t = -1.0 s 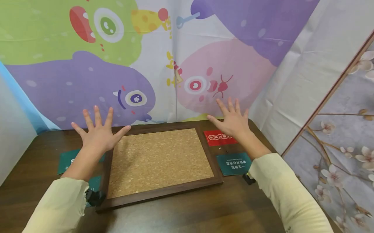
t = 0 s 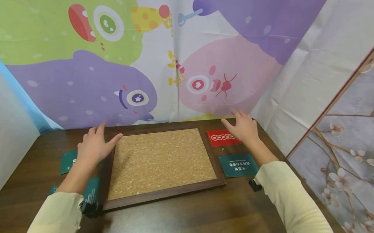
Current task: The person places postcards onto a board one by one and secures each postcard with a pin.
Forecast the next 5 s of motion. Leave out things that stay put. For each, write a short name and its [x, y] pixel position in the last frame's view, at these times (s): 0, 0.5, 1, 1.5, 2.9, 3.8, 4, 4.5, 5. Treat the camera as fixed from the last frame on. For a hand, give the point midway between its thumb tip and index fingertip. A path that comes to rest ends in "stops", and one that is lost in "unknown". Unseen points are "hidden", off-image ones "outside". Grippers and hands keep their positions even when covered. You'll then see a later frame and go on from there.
left hand: [115, 127] [111, 135] [113, 145] [113, 150] unknown
right hand: [223, 116] [226, 123] [229, 129] [231, 133] [231, 139] [234, 138] [236, 135] [236, 134] [236, 132]

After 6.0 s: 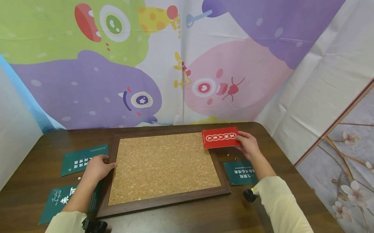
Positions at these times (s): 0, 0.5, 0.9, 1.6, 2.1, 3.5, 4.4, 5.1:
red postcard: [221, 137] [216, 137] [212, 137] [207, 137] [204, 138] [193, 139] [186, 139] [182, 141]
right hand: [233, 134] [228, 134] [224, 133] [219, 133] [217, 133] [207, 134] [199, 134] [196, 135]

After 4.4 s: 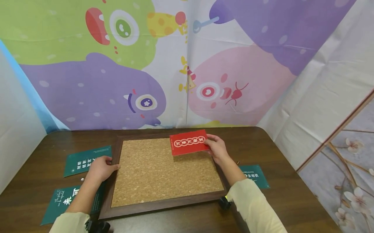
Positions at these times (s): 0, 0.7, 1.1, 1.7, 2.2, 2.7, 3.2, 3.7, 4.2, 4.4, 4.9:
red postcard: [189, 142] [185, 143] [182, 143] [177, 144] [173, 144] [168, 146] [164, 146] [159, 147] [158, 148] stops
right hand: [202, 137] [199, 138] [196, 138] [191, 138] [186, 138] [182, 140] [178, 141] [174, 141] [172, 142] stops

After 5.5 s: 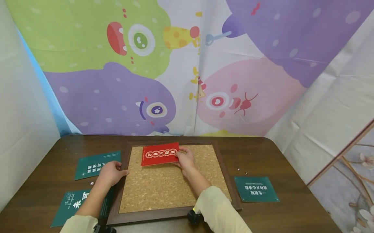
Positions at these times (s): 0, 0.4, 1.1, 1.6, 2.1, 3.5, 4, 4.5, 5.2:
red postcard: [160, 154] [159, 155] [157, 156] [155, 157] stops
right hand: [175, 149] [174, 151] [172, 150] [171, 151] [170, 153] [170, 152] [174, 151] [181, 150] [193, 147]

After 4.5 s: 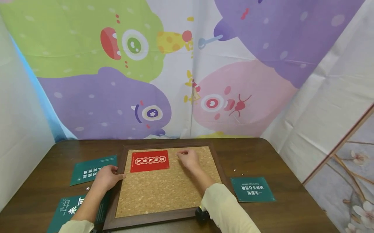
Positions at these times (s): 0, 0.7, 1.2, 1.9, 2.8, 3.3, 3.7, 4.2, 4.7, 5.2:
right hand: [177, 152] [189, 149] [201, 147] [218, 147] [230, 154] [233, 161] [232, 165] [231, 168] stops

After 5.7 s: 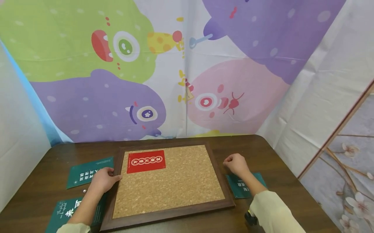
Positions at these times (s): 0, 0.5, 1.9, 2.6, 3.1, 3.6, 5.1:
small metal pin: [224, 163] [215, 160] [189, 157] [180, 159] [176, 160] [171, 163] [163, 166]
left hand: [118, 171] [119, 167] [139, 158] [147, 159] [151, 162] stops
right hand: [220, 161] [213, 159] [188, 156] [179, 158] [175, 160] [171, 162] [163, 165]

